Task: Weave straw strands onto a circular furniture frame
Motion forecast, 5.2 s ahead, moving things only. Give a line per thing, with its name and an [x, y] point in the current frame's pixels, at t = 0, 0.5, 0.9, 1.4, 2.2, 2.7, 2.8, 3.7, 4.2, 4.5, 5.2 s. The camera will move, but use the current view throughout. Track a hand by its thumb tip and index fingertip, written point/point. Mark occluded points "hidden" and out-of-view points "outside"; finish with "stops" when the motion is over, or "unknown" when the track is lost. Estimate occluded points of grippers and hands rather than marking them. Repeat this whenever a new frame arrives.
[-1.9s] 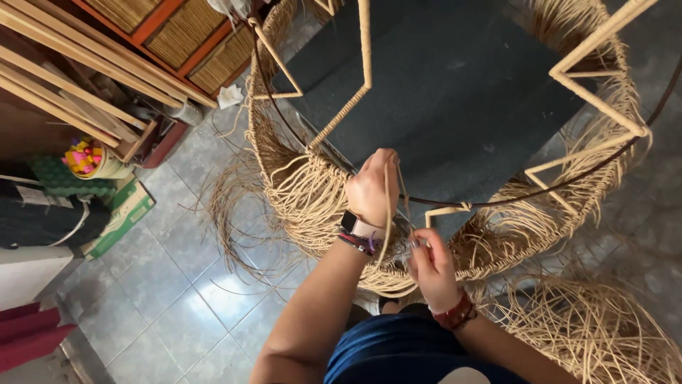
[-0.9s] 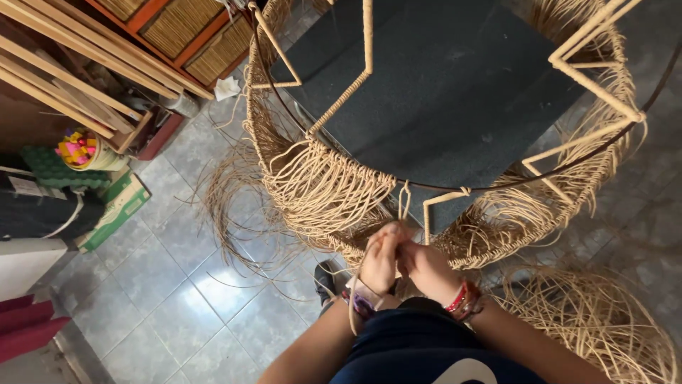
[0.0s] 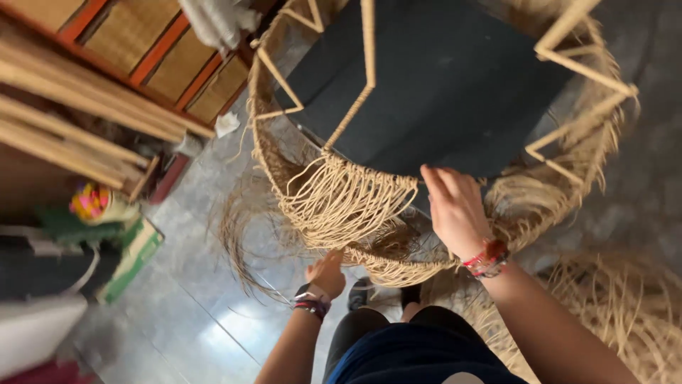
left hand: [337, 272]/[346, 252] [487, 336]/[505, 338] outside outside outside outside outside outside outside outside outside
right hand: [435, 197]/[424, 170] [494, 364]/[498, 332] outside outside outside outside outside outside outside outside outside

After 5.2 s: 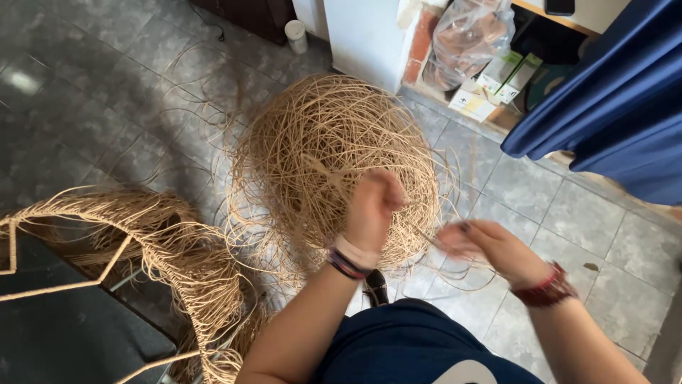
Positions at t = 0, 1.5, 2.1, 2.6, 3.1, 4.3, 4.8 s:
tan straw strand: [422, 235] [415, 216] [411, 186] [412, 202] [420, 223] [471, 229] [390, 235]
left hand: [378, 174]/[392, 179] [369, 174]/[378, 175] [397, 179]/[408, 178] [392, 178]/[397, 181] [393, 199]/[405, 206] [415, 237]/[420, 240] [341, 266]/[347, 264]
right hand: [455, 226]/[439, 241] [439, 226]/[440, 246] [409, 211]/[413, 231] [413, 217]/[412, 230] [433, 228]/[424, 238] [506, 238]/[501, 237] [435, 236]/[425, 235]

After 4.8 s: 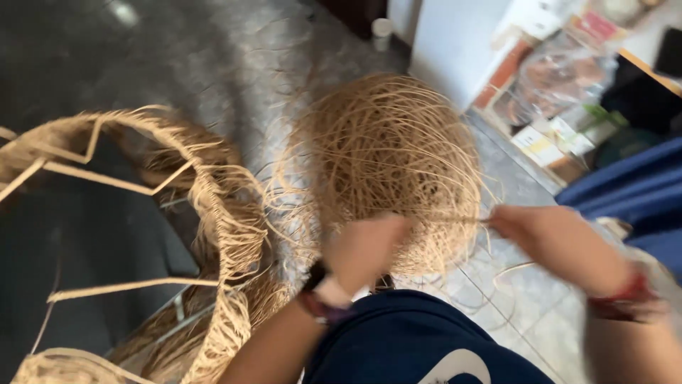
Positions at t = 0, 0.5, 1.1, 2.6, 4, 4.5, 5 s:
tan straw strand: [448, 219] [324, 226] [146, 362] outside [67, 340] [80, 320] [71, 320]
left hand: [391, 234]/[396, 235] [292, 267]/[296, 263] outside outside [108, 324]/[77, 326] [100, 332]/[109, 322] [83, 329]/[78, 336]
right hand: [494, 232]/[482, 229] [363, 221]/[362, 223] [178, 315]/[202, 309] [107, 374]/[118, 374] [71, 319]/[75, 315] [128, 310]/[120, 318] [97, 308]/[97, 315]

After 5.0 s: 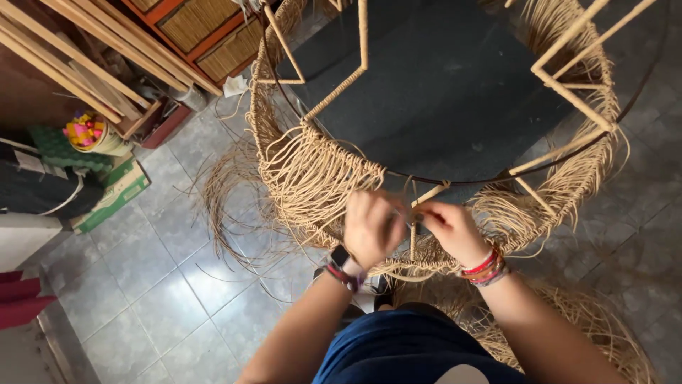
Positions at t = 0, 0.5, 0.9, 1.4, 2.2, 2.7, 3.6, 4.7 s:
tan straw strand: [411, 192] [409, 197] [401, 204] [391, 202] [384, 197] [384, 201] [382, 191] [391, 183]
left hand: [406, 213]/[398, 208] [410, 217]/[405, 217] [392, 238]/[401, 228] [393, 300]/[392, 305] [402, 242]/[405, 247] [400, 274]/[385, 295] [394, 250]/[399, 247] [395, 193]/[387, 195]
right hand: [421, 211]/[413, 209] [418, 211]/[415, 207] [411, 210]/[410, 209] [399, 207]/[396, 208] [396, 209]/[393, 208] [392, 206]/[388, 205] [392, 207]/[387, 207] [406, 210]/[397, 203]

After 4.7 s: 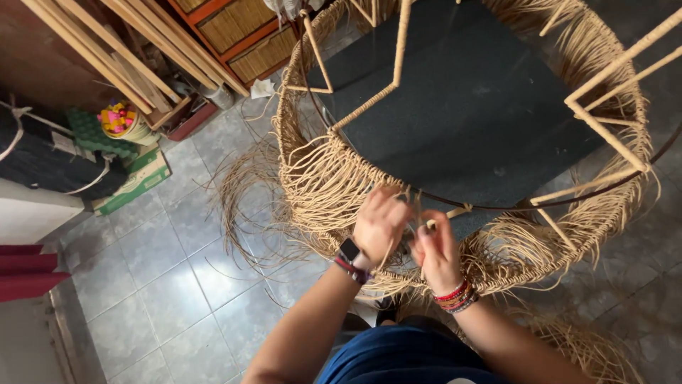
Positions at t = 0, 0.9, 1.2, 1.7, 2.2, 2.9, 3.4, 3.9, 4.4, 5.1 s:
tan straw strand: [413, 203] [391, 180] [405, 208] [398, 195] [391, 206] hidden hidden hidden hidden hidden
left hand: [414, 211]/[405, 213] [402, 143]/[401, 152] [409, 244]/[415, 247] [404, 210]/[410, 214] [322, 281]/[326, 255] outside outside outside outside outside
right hand: [423, 229]/[414, 222] [420, 243]/[411, 248] [405, 264]/[404, 268] [416, 194]/[413, 186] [416, 258]/[429, 231] outside outside outside outside outside

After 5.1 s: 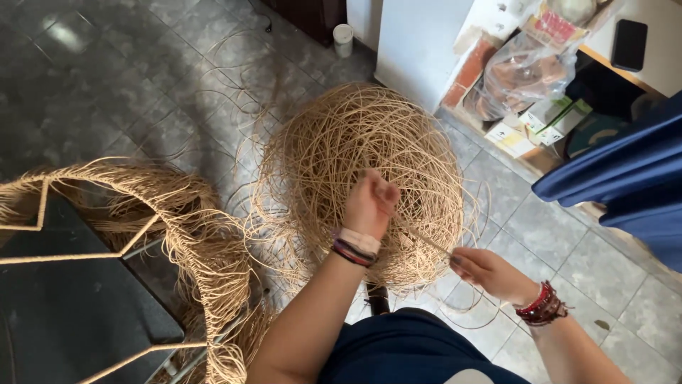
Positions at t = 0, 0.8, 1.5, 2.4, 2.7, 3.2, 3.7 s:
tan straw strand: [424, 238] [458, 202] [527, 225] [501, 226] [487, 216] [450, 215] [406, 269]
left hand: [366, 174]/[378, 179] [445, 198]/[451, 200] [406, 174]/[415, 170] [400, 176]/[414, 182] [417, 190]/[424, 199] [429, 205]/[442, 209] [389, 247]/[402, 250]
right hand: [452, 254]/[443, 265] [465, 215]/[456, 218] [536, 253]/[516, 247] [537, 258]/[512, 255] [505, 244]/[491, 241] [459, 231]/[448, 234] [426, 288]/[419, 297]

